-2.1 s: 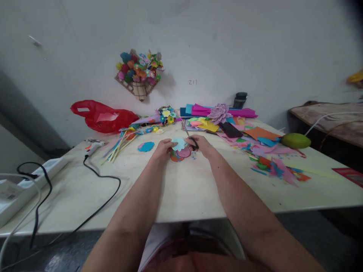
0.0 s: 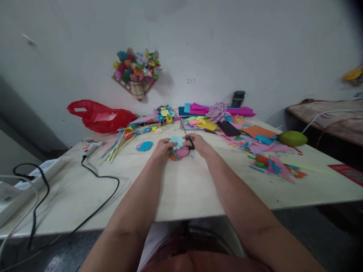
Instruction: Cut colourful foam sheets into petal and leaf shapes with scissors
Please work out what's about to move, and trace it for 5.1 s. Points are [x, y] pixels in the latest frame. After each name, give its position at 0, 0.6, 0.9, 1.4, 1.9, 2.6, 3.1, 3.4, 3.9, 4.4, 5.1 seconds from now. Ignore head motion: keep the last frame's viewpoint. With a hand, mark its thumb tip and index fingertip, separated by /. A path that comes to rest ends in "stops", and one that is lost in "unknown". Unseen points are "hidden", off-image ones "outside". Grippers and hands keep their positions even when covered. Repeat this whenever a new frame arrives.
black-handled scissors: [187, 138] [183, 142] [183, 143] stops
light blue foam flower cutout: [177, 143] [172, 139] [171, 139] stops
left hand: [178, 144]/[175, 144] [173, 140]/[172, 138] [172, 140]/[171, 138] [172, 140]/[171, 138] [172, 140]/[170, 138] [172, 140]/[170, 138] [171, 139]/[169, 138] [171, 140]/[169, 138] stops
right hand: [183, 143]/[184, 139] [180, 145]/[185, 150] [180, 146]/[185, 152] [180, 147]/[185, 152] [178, 146]/[183, 152] [177, 144]/[182, 151] [177, 145]/[182, 151] [177, 146]/[182, 151] [177, 147]/[183, 151] stops

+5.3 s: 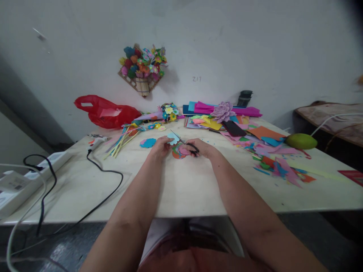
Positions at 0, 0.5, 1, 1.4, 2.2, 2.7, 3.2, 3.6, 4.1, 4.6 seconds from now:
light blue foam flower cutout: [173, 138] [173, 139] [175, 138] [178, 137] [180, 136] [181, 135] [180, 135] [180, 135] [178, 136] [177, 139]
left hand: [174, 140]/[173, 137] [174, 139]/[175, 136] [175, 138]/[175, 136] [177, 137]/[174, 136] [181, 137]/[177, 139] [182, 136]/[177, 139] unknown
right hand: [182, 147]/[187, 150] [182, 146]/[187, 150] [181, 145]/[186, 148] [182, 143]/[186, 147] [182, 140]/[186, 145] [182, 140]/[185, 144] [181, 141]/[185, 144] [180, 142]/[185, 144] [180, 144]/[183, 145] [181, 147]/[184, 146]

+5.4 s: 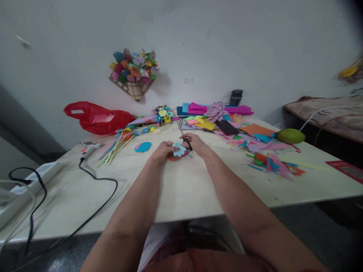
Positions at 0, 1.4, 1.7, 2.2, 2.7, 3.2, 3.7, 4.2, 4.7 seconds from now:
black-handled scissors: [185, 139] [181, 143] [181, 142] [180, 143] [180, 143] stops
light blue foam flower cutout: [179, 150] [170, 139] [170, 139] [170, 139] [169, 140] stops
left hand: [180, 150]/[178, 150] [170, 140]/[166, 140] [170, 140]/[167, 140] [170, 140]/[166, 140] [169, 141]/[165, 141] [169, 142]/[164, 143] [168, 143]/[164, 143] stops
right hand: [181, 145]/[181, 139] [178, 146]/[183, 151] stops

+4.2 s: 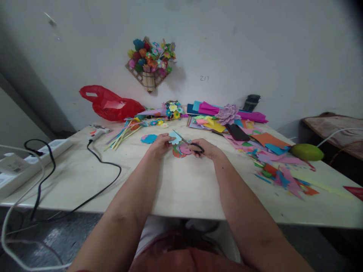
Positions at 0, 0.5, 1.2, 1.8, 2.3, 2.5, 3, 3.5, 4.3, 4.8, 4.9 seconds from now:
light blue foam flower cutout: [175, 138] [176, 138] [177, 136] [181, 134] [182, 133] [182, 133] [182, 133] [181, 132] [179, 133] stops
left hand: [175, 139]/[174, 137] [175, 139]/[175, 137] [177, 136]/[175, 135] [181, 135]/[176, 135] [183, 134]/[178, 137] [183, 134]/[179, 137] [183, 134]/[179, 137] [183, 135]/[179, 138] [181, 135]/[175, 136] stops
right hand: [187, 148]/[191, 151] [187, 148]/[189, 150] [185, 145]/[187, 147] [184, 141]/[187, 144] [183, 138]/[186, 143] [182, 138]/[185, 143] [182, 139]/[185, 144] [180, 138]/[185, 143] [178, 140]/[184, 143] stops

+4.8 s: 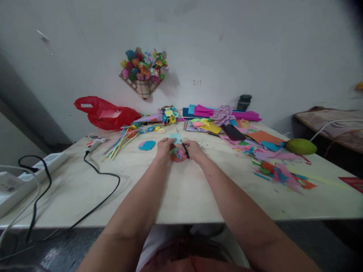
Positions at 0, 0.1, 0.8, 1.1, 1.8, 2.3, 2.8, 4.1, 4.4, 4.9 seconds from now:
black-handled scissors: [183, 142] [183, 143] [183, 144] [191, 138] [189, 139] [188, 138] [184, 144] [183, 140] stops
light blue foam flower cutout: [175, 139] [175, 139] [175, 141] [178, 144] [181, 146] [176, 141] [173, 139] [175, 137] stops
left hand: [177, 139]/[172, 140] [176, 139]/[172, 140] [174, 141]/[170, 142] [178, 145]/[175, 145] [181, 148]/[179, 147] [177, 142]/[174, 141] [173, 140]/[172, 138] [175, 138]/[171, 138] stops
right hand: [175, 146]/[180, 149] [175, 146]/[181, 150] [178, 149]/[182, 149] [185, 141]/[188, 140] [186, 146]/[186, 139] [182, 142]/[185, 143] [182, 148]/[184, 153] [180, 142]/[181, 149] [179, 140]/[180, 149] [179, 140]/[180, 150]

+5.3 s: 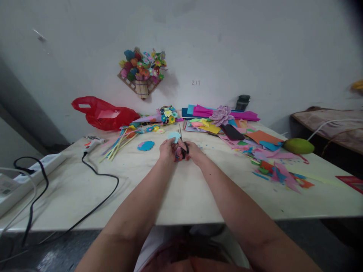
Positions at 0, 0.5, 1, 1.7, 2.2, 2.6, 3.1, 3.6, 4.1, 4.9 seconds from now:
black-handled scissors: [182, 139] [182, 140] [184, 141] [184, 142] [184, 143] [184, 143] [184, 144] stops
right hand: [178, 139]/[180, 150] [177, 140]/[180, 150] [181, 144]/[182, 150] [181, 146]/[182, 151] [181, 146]/[184, 151] [182, 146]/[185, 151] [182, 147]/[186, 152] [181, 147]/[185, 153] [181, 149]/[186, 154] [181, 151]/[186, 155]

